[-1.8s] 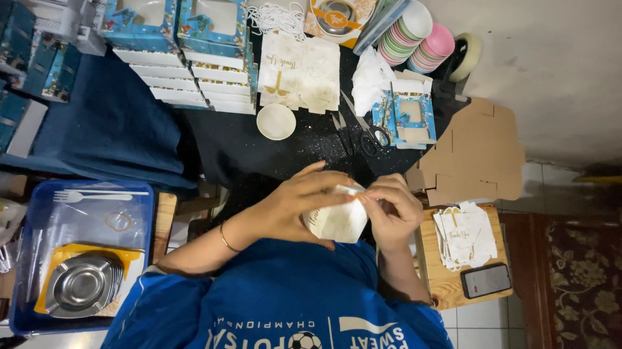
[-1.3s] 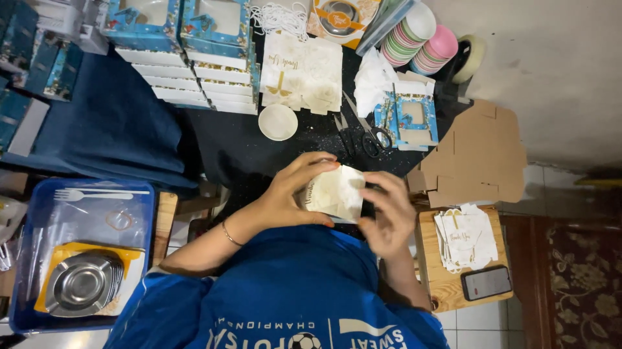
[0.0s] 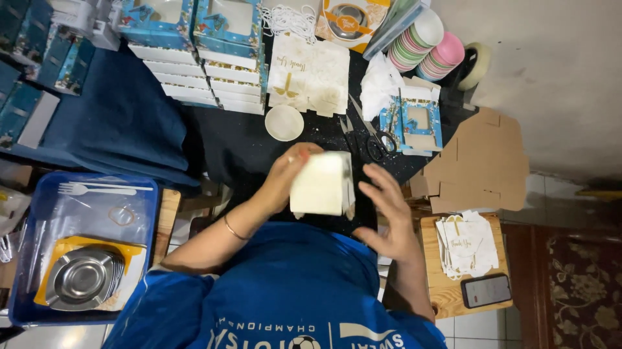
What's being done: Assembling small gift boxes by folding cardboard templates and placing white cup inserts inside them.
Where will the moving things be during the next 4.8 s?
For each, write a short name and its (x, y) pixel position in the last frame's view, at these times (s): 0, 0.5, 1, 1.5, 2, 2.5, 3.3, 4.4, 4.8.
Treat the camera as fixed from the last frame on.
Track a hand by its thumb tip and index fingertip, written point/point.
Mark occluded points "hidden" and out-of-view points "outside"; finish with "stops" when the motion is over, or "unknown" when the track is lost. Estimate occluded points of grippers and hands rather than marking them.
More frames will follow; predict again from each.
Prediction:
white gift box with gold bow: (322, 183) (332, 161) (326, 156) (319, 158) (323, 156) (319, 158) (321, 157) stops
white paper cup: (284, 123) (284, 123) (284, 123) (283, 122) (281, 125) (323, 143) (321, 157) stops
left hand: (309, 152)/(322, 148) (292, 155)/(332, 192) (289, 167)/(311, 191) (291, 147)/(269, 107) (292, 143)/(273, 108) (319, 180)/(312, 107) (313, 188)/(319, 120) (312, 177)/(317, 171) (309, 180)/(312, 180)
right hand: (351, 224)/(360, 181) (359, 169)/(363, 149) (354, 155)/(359, 136) (353, 150)/(359, 131) (373, 153)/(375, 136) (344, 164)/(335, 165) (333, 173)/(339, 180) (347, 151)/(345, 138) (348, 158)/(348, 138)

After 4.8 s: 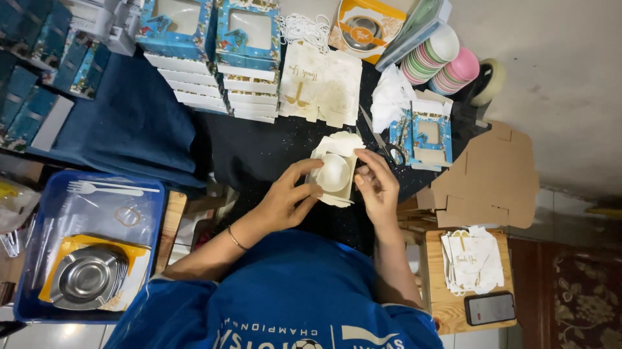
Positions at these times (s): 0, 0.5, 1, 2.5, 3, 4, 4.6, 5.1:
white gift box with gold bow: (334, 170) (335, 169) (334, 169) (341, 171) (340, 172) (341, 180) (344, 179) (339, 181)
left hand: (318, 194)/(321, 195) (322, 193)/(332, 177) (319, 189)/(326, 172) (326, 181)/(335, 175) (326, 171)/(335, 149) (347, 181)/(342, 180) (344, 171)/(345, 173) (345, 176)/(347, 174)
right hand: (358, 173)/(359, 153) (340, 180)/(342, 167) (349, 178)/(342, 166) (354, 178)/(354, 168) (339, 189)/(350, 166) (354, 174)/(350, 172) (366, 175)/(362, 174) (343, 182)/(352, 175)

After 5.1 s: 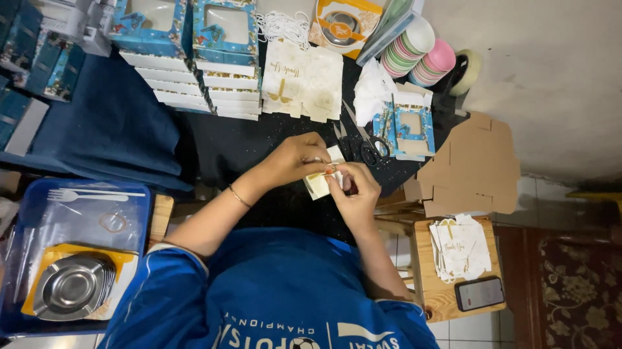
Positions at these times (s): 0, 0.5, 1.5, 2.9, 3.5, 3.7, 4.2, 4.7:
white gift box with gold bow: (326, 174) (326, 173) (324, 171) (325, 174) (320, 167) (325, 164) (320, 154) (288, 165)
left hand: (331, 168)/(332, 166) (331, 169)/(328, 169) (320, 160)/(329, 158) (317, 174)/(321, 163) (321, 196)/(319, 159) (319, 193)/(320, 153) (307, 182)/(307, 137) (275, 192)/(293, 134)
right hand: (329, 174)/(337, 166) (330, 173)/(328, 173) (316, 179)/(316, 179) (333, 168)/(334, 155) (320, 191)/(330, 160) (316, 187)/(335, 158) (316, 176)/(331, 147) (300, 200)/(322, 145)

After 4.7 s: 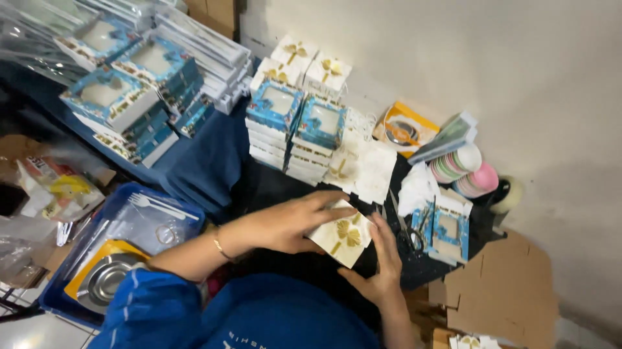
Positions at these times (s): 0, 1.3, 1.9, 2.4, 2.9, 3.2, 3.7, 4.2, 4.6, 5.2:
white gift box with gold bow: (342, 234) (293, 54) stops
right hand: (340, 266)/(373, 226) (356, 226)/(355, 219) (359, 225)/(358, 219) (359, 227)/(357, 222) (359, 227)/(357, 222) (359, 229)/(358, 224) (322, 199)/(353, 163) (297, 180)/(332, 142) (297, 175)/(337, 140) (326, 147)/(358, 116)

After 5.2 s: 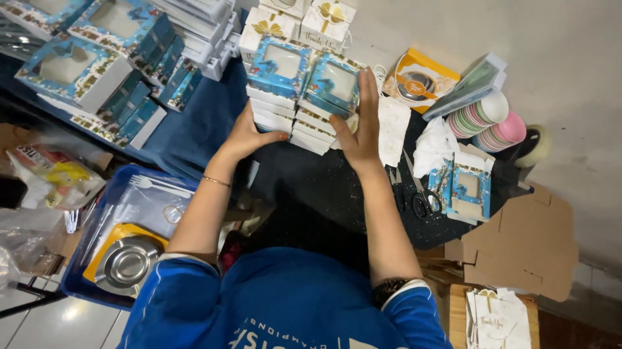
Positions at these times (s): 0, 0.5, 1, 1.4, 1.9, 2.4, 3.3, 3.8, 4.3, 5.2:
white paper cup: (493, 106) (493, 106) (493, 106) (493, 106) (493, 106) (494, 105) (497, 103) (499, 105) (405, 163) (367, 176)
left hand: (289, 134)/(265, 86) (272, 147)/(239, 101) (339, 194)/(351, 188) (375, 171)/(386, 168) (367, 164)/(377, 157) (367, 164)/(377, 160) (363, 162)/(373, 159) (362, 164)/(373, 159) (378, 169)/(381, 144) (376, 183)/(371, 157)
right hand: (330, 113)/(365, 72) (377, 158)/(400, 136) (422, 210)/(425, 207) (411, 200)/(412, 199) (389, 153)/(400, 143) (406, 183)/(403, 174) (492, 124)/(489, 115) (495, 116)/(485, 123) (421, 177)/(411, 177) (400, 195)/(411, 177)

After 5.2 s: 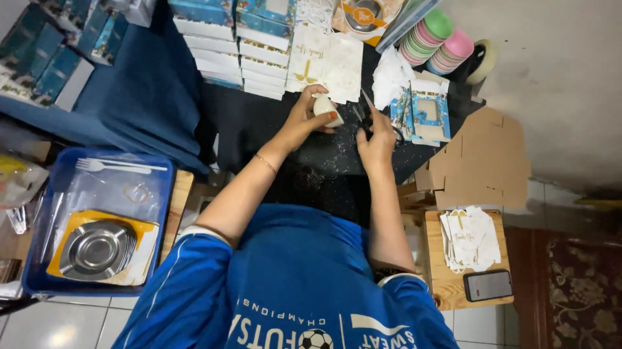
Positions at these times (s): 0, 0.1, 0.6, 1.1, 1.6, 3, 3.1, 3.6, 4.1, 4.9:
white paper cup: (328, 111) (328, 114) (335, 113) (339, 110) (339, 114) (337, 108) (336, 107) (338, 105) (344, 110) (349, 105)
left hand: (337, 115)/(328, 91) (336, 115)/(326, 95) (336, 116)/(325, 123) (340, 120)/(342, 120) (343, 124)/(346, 125) (338, 115)/(343, 117) (338, 116)/(343, 117) (337, 118)/(343, 119) (339, 121)/(345, 125) (349, 113)/(357, 110)
right hand: (364, 129)/(371, 108) (364, 130)/(366, 110) (365, 122)/(363, 109) (351, 122)/(356, 101) (351, 120)/(354, 101) (345, 115)/(348, 98) (346, 113)/(348, 97) (350, 111)/(350, 95) (368, 103)/(362, 91) (354, 110)/(360, 92)

